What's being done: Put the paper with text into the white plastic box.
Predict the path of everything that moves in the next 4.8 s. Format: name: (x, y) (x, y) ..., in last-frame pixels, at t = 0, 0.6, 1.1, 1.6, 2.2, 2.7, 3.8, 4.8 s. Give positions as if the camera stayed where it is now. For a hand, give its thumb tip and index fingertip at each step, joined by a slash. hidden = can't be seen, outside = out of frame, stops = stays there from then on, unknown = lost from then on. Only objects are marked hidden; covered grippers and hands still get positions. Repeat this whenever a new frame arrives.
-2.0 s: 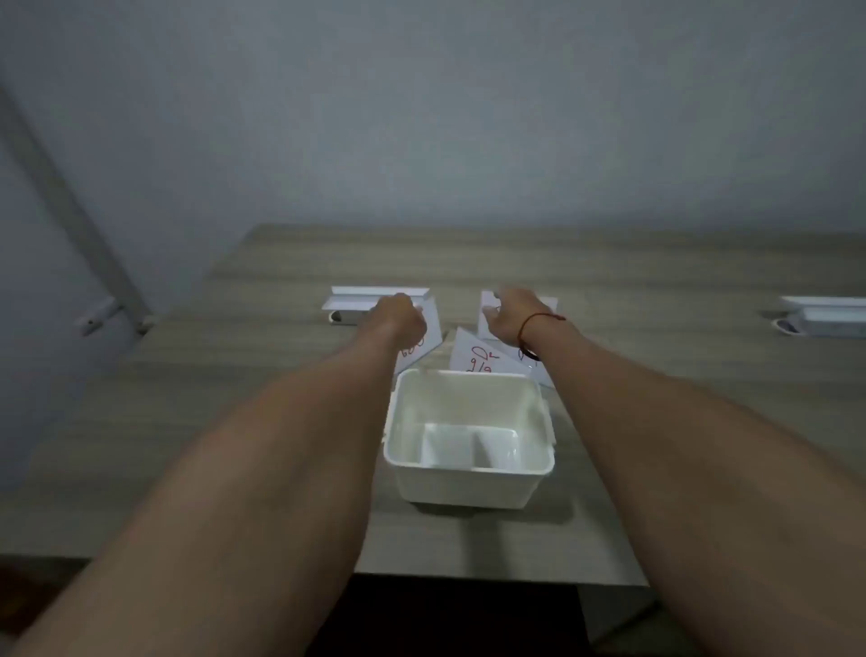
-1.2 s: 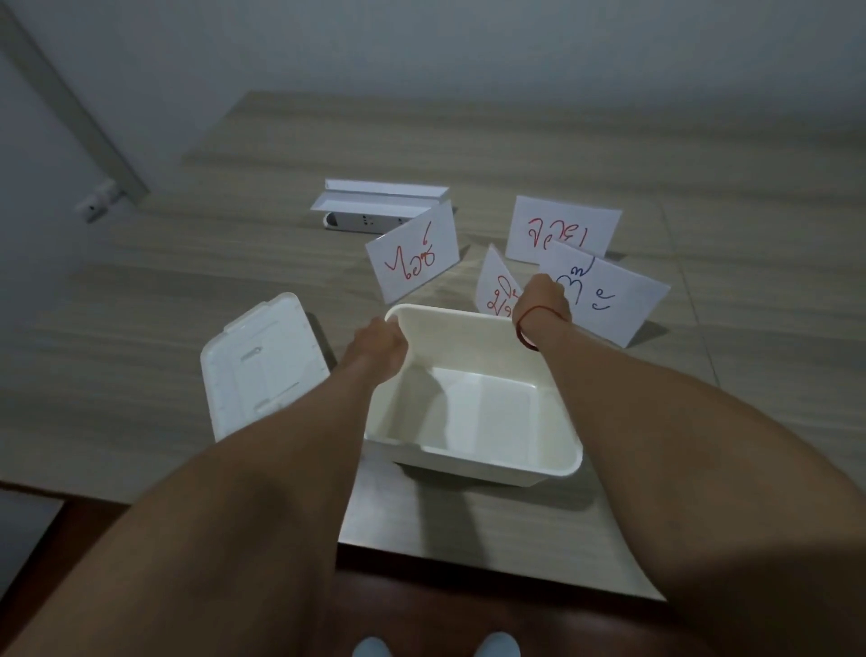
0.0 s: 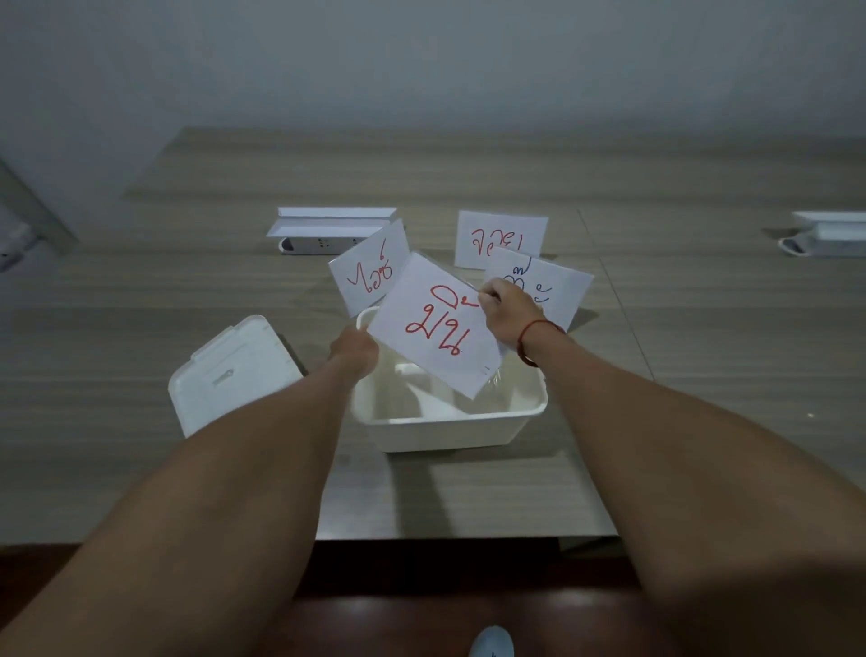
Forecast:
white plastic box: (448, 393) (444, 361) (450, 346) (456, 320) (455, 321) (455, 322) (445, 325) (454, 331)
paper card with red text มิน: (438, 324) (439, 387) (445, 389) (445, 389) hidden hidden hidden hidden
paper card with blue text: (537, 290) (537, 290) (537, 290) (534, 260) (522, 188) (460, 333) (450, 380) hidden
paper card with red text ไอซ์: (368, 268) (368, 268) (368, 268) (368, 268) (368, 268) (368, 268) (382, 259) (457, 315)
left hand: (362, 339)/(359, 339) (363, 312)/(361, 329) (368, 302)/(367, 314) (378, 274)/(373, 300) (374, 294)/(370, 308) (373, 295)/(369, 306) (368, 258)/(363, 254) (461, 281)/(437, 281)
right hand: (483, 294)/(474, 302) (454, 361)/(452, 367) (517, 275)/(512, 284) (547, 262)/(545, 259) (532, 164)/(525, 160) (460, 311)/(457, 320) (447, 292)/(458, 276) (533, 306)/(534, 295)

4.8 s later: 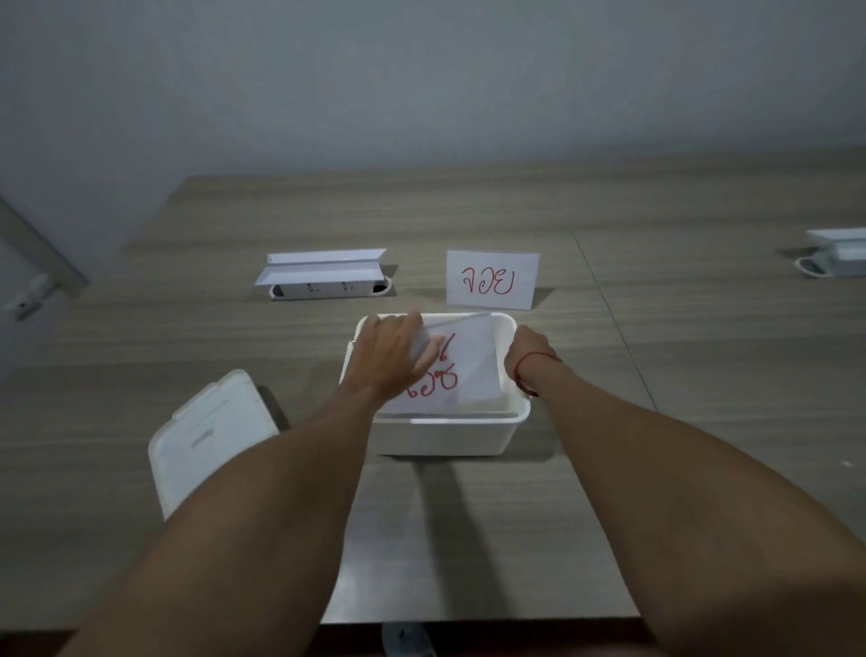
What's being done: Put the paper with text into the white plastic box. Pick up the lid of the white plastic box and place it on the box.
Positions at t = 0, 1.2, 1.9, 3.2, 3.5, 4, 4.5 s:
white plastic box: (436, 387) (423, 309) (425, 312) (417, 319) (411, 326) stops
white plastic lid with handle: (214, 442) (214, 442) (214, 442) (214, 442) (214, 442) (166, 479) (182, 451)
paper card with red text ไอซ์: (440, 368) (416, 349) (416, 349) hidden hidden hidden hidden
paper card with red text จอย: (491, 279) (486, 260) (493, 229) (407, 340) stops
left hand: (438, 336)/(416, 335) (351, 279)/(346, 305) (358, 304)/(352, 296) (344, 311)/(343, 331) (278, 317)/(270, 343) (138, 455)/(126, 482) (138, 437)/(150, 470)
right hand: (520, 356)/(522, 343) (499, 257)/(494, 241) (511, 212)/(504, 209) (419, 306)/(432, 315) (351, 298)/(362, 300) (215, 406)/(242, 390) (268, 414)/(279, 406)

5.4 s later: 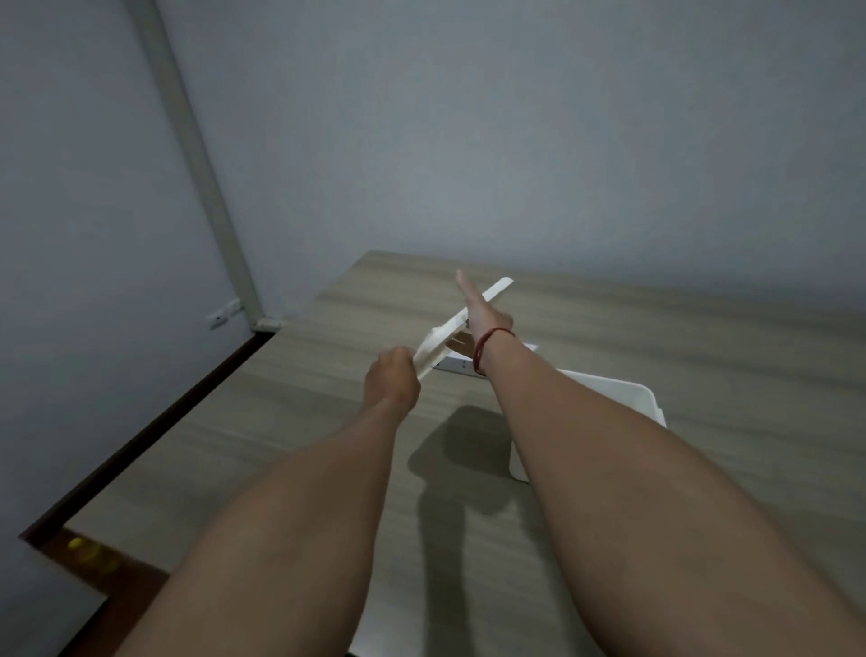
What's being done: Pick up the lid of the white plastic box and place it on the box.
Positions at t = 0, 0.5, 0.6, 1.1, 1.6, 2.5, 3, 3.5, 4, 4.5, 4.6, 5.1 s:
white plastic box: (595, 413) (595, 413) (595, 413) (595, 413) (595, 413) (595, 413) (595, 413) (595, 413) (595, 413) (596, 440) (596, 441) (594, 424)
white plastic lid with handle: (457, 325) (461, 391) (464, 398) (549, 393) (578, 409) (574, 419) (577, 422) (577, 422) (577, 421) (576, 421) (579, 421) (578, 402)
left hand: (403, 374)/(410, 365) (428, 414)/(445, 401) (428, 398)/(438, 402) (489, 370)/(468, 368) (517, 386)/(502, 394) (527, 383)/(504, 398) (533, 383)/(506, 403) (524, 381)/(519, 400) (536, 373)/(516, 389) (555, 406)/(512, 394) (553, 406)/(510, 393) (553, 386)/(515, 380)
right hand: (454, 277)/(461, 309) (512, 362)/(511, 354) (517, 366)/(522, 373) (597, 367)/(607, 388) (662, 383)/(670, 396) (654, 402)/(664, 419) (651, 401)/(669, 433) (658, 407)/(672, 424) (655, 404)/(666, 418) (624, 414)/(678, 421) (628, 417)/(681, 424) (626, 397)/(669, 406)

